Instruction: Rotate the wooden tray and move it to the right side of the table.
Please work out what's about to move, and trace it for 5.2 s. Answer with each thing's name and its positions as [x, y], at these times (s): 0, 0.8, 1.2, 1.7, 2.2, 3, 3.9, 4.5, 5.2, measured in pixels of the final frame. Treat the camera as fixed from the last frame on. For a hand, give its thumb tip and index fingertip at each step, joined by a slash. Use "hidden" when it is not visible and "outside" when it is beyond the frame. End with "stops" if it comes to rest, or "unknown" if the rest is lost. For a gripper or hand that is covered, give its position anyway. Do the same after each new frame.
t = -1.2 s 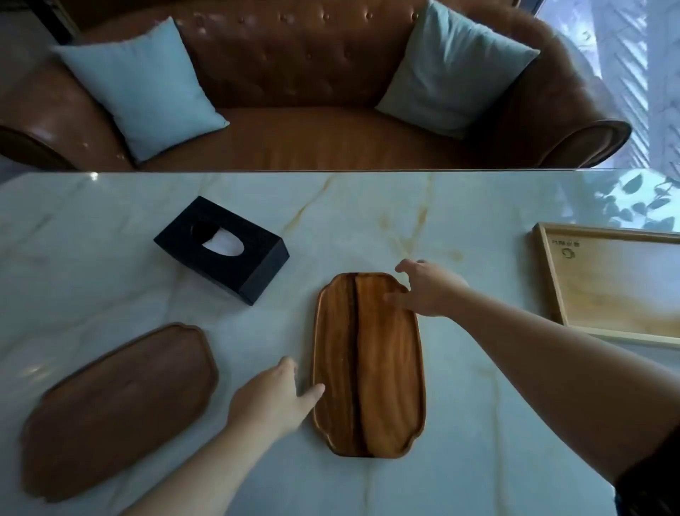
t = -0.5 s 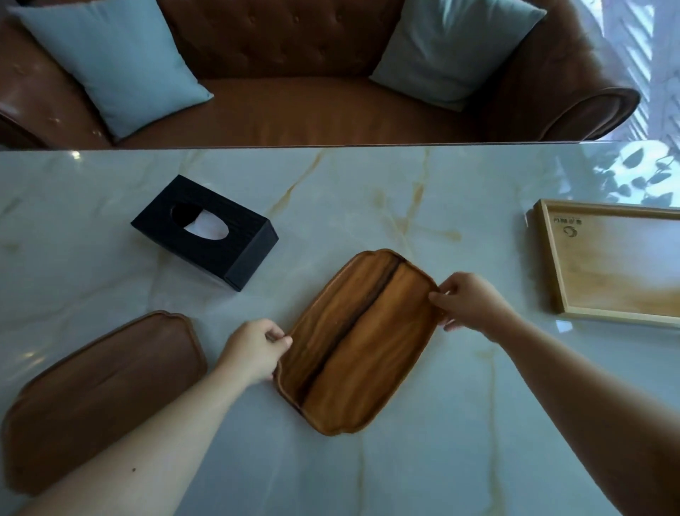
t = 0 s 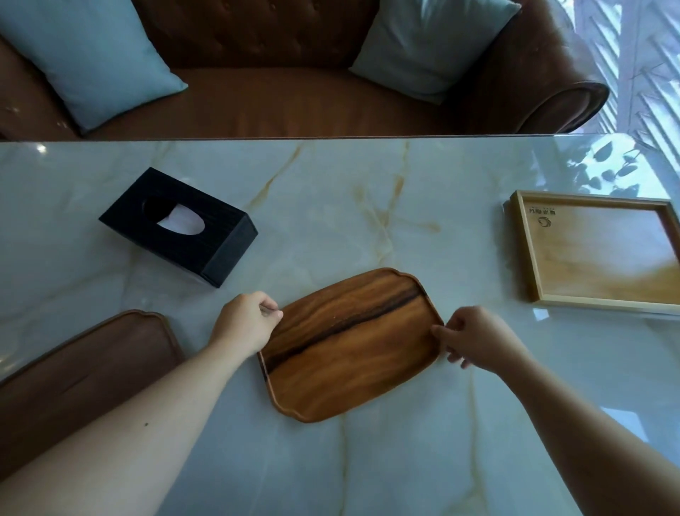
wooden tray with dark stripe: [351, 344] [276, 356] [108, 395] [62, 406] [63, 408] [65, 409] [329, 388] [602, 408] [661, 415]
left hand: [280, 311]/[276, 310] [181, 364]/[175, 382] [7, 418]/outside outside outside outside [227, 376]/[229, 394] [482, 370]/[489, 392] [559, 384]/[543, 391]
right hand: [433, 329]/[447, 343] [366, 319]/[367, 316] [217, 338]/[219, 335] [162, 342]/[169, 337] [168, 340]/[173, 338] [166, 337]/[166, 348] [433, 348]/[425, 356] outside outside

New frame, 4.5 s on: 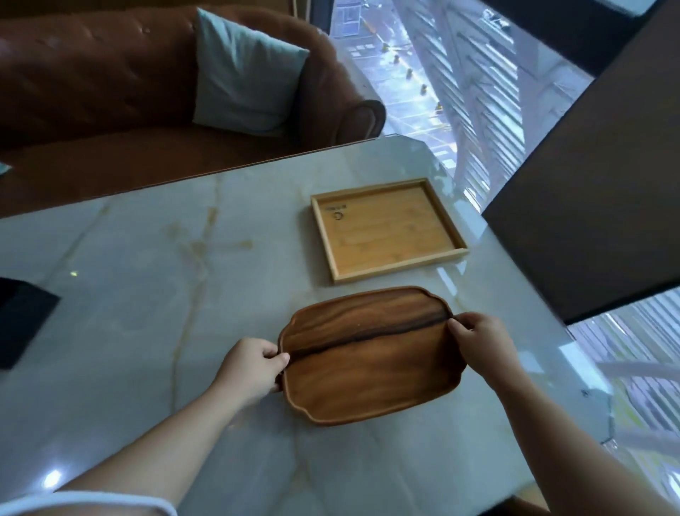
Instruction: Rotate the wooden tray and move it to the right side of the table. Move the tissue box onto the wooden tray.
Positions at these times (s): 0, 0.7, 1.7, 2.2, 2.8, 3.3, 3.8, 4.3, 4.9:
wooden tray with dark stripe: [371, 354] [428, 343] [424, 332] stops
black tissue box: [16, 317] [16, 317] [16, 317] [16, 317] outside [36, 357] [168, 319] [325, 246] [387, 225]
left hand: [282, 357]/[277, 375] [354, 346]/[346, 357] [59, 378]/[59, 306] outside outside outside [79, 393]/[75, 297] [295, 282]/[282, 200] [365, 248]/[355, 182]
right hand: [452, 321]/[445, 326] [501, 313]/[492, 318] [118, 355]/[112, 267] outside outside [16, 401]/[11, 311] [189, 351]/[155, 265] [369, 271]/[330, 195] [428, 239]/[388, 177]

